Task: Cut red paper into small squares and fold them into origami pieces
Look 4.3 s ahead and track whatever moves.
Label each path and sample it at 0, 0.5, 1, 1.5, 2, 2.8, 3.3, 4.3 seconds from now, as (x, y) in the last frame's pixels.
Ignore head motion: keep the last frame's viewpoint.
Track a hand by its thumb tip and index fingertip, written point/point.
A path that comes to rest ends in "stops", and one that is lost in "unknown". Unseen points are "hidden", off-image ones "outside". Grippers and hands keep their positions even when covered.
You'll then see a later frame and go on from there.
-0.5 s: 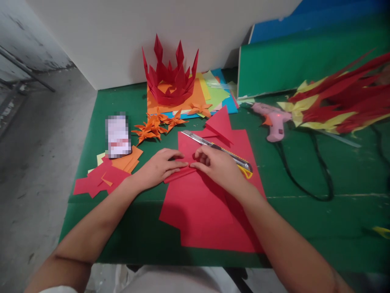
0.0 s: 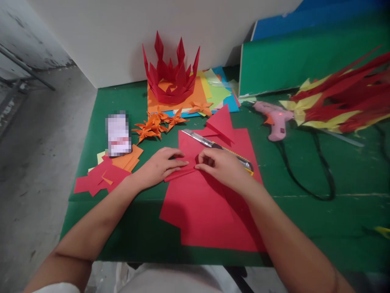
yellow utility knife: (219, 147) (219, 147) (219, 147) (219, 147) (219, 147) (218, 144) (214, 153) (219, 155)
small red paper sheet: (192, 193) (192, 193) (189, 199) (184, 206) (192, 193) stops
left hand: (180, 167)/(188, 164) (181, 167)/(187, 164) (179, 166)/(183, 168) (179, 168)/(187, 164) (182, 170)/(188, 164) (183, 174)/(184, 166) (182, 172)/(182, 163) (176, 160)/(185, 160)
right hand: (197, 164)/(203, 165) (189, 169)/(195, 171) (174, 173)/(183, 178) (166, 182)/(173, 182) (209, 160)/(213, 163) (219, 149)/(215, 140) (217, 154)/(203, 151) (217, 158)/(205, 160)

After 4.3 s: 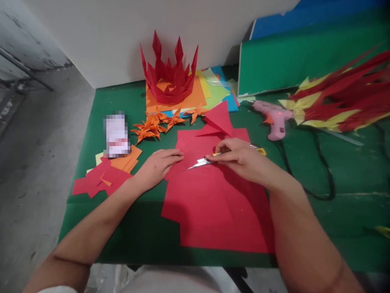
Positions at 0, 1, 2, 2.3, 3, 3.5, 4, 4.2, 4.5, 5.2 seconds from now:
yellow utility knife: (218, 155) (208, 162) (204, 171) (204, 170) (204, 170) (204, 170) (211, 156) (214, 147) (219, 147) (219, 147)
small red paper sheet: (194, 194) (194, 195) (194, 197) (195, 196) (195, 196) (195, 196) (195, 196) (195, 196) (195, 196) (183, 166)
folded red paper triangle: hidden hidden (192, 159) (193, 160) (195, 155) (229, 130) stops
red paper offcut strip: hidden hidden (173, 170) (174, 169) (172, 172) (164, 174) (138, 196) (137, 197) (137, 173) (137, 173)
left hand: (175, 161)/(184, 160) (175, 161)/(184, 160) (169, 159)/(185, 157) (179, 170)/(188, 159) (171, 161)/(183, 154) (169, 161)/(179, 164) (152, 169)/(165, 164) (145, 171)/(156, 174) (172, 162)/(173, 153) (173, 154)/(167, 153)
right hand: (216, 158)/(204, 160) (205, 164)/(193, 166) (201, 172)/(193, 173) (201, 154)/(184, 148) (206, 146)/(198, 146) (228, 137)/(222, 129) (207, 158)/(202, 154) (208, 151)/(202, 146) (191, 174)/(183, 160) (202, 149)/(204, 144)

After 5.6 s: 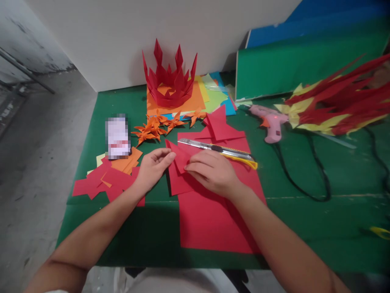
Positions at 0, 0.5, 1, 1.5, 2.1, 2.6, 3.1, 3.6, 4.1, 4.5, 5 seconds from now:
small red paper sheet: (182, 173) (186, 175) (189, 165) (190, 166) (193, 170) (194, 172) (194, 171) (196, 174) (195, 175) (197, 180) (195, 181)
left hand: (178, 152)/(173, 154) (182, 165)/(173, 165) (182, 162)/(176, 158) (184, 165)/(176, 156) (189, 169)/(183, 162) (189, 171)/(185, 164) (188, 170)/(184, 163) (188, 171)/(192, 169) (186, 171)/(193, 166) (187, 176)/(196, 167) (187, 172)/(194, 168)
right hand: (189, 168)/(186, 170) (187, 164)/(192, 170) (188, 160)/(202, 166) (189, 158)/(201, 163) (191, 157)/(188, 159) (191, 158)/(190, 158) (192, 157)/(195, 159) (195, 153)/(202, 155) (193, 155)/(198, 156) stops

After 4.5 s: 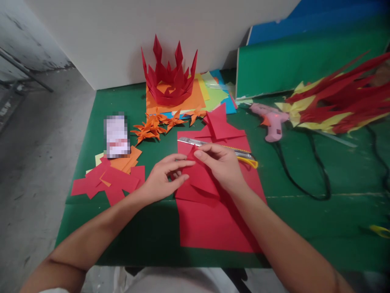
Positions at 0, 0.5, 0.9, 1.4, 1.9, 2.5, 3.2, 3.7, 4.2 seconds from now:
small red paper sheet: (197, 179) (195, 181) (192, 186) (192, 188) (191, 188) (192, 181) (181, 166) stops
left hand: (187, 175)/(195, 166) (187, 172)/(194, 167) (185, 171)/(194, 167) (185, 174)/(194, 169) (185, 175)/(197, 169) (185, 171)/(189, 152) (173, 155)/(169, 136) (137, 131)/(120, 115) (170, 151)/(159, 126)
right hand: (194, 152)/(196, 153) (192, 153)/(195, 155) (188, 157)/(191, 156) (187, 158)/(190, 159) (189, 155)/(192, 159) (186, 158)/(193, 159) (190, 159)/(196, 166) stops

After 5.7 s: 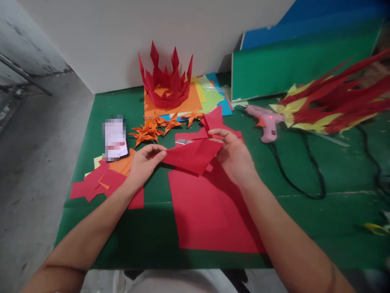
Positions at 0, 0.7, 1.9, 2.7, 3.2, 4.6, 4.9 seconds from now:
small red paper sheet: (192, 157) (184, 185) (183, 185) (185, 173) (184, 178) (189, 170) (189, 170)
left hand: (167, 151)/(164, 151) (176, 164)/(179, 165) (178, 168)/(181, 164) (175, 170)/(179, 170) (176, 172)/(182, 168) (179, 173)/(185, 172) (178, 173)/(185, 171)
right hand: (218, 138)/(208, 135) (191, 171)/(179, 177) (199, 184)/(182, 182) (189, 173)/(189, 177) (199, 189)/(188, 184) (195, 168)/(201, 171) (195, 168)/(204, 170)

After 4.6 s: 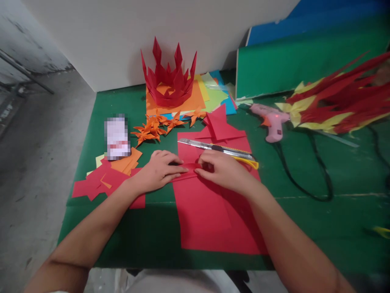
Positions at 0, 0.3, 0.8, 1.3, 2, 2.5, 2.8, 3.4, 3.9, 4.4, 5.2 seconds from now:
small red paper sheet: (191, 170) (191, 170) (192, 170) (192, 170) (193, 171) (192, 171) (191, 171) (189, 174) (186, 174) (183, 174) (193, 168)
left hand: (181, 173)/(187, 171) (181, 173)/(187, 171) (181, 172)/(187, 171) (180, 173)/(187, 172) (180, 172)/(188, 172) (181, 173)/(189, 172) (181, 172)/(188, 172) (181, 173)/(187, 172) (182, 174)/(185, 172) (180, 172)/(181, 174) (184, 183)/(188, 172)
right hand: (197, 168)/(204, 171) (197, 168)/(207, 170) (197, 168)/(206, 171) (197, 169)/(207, 171) (201, 170)/(205, 165) (198, 173)/(203, 171) (194, 173)/(200, 172) (190, 173)/(197, 176) (180, 175)/(188, 172) (169, 175)/(180, 167) (210, 162)/(208, 153)

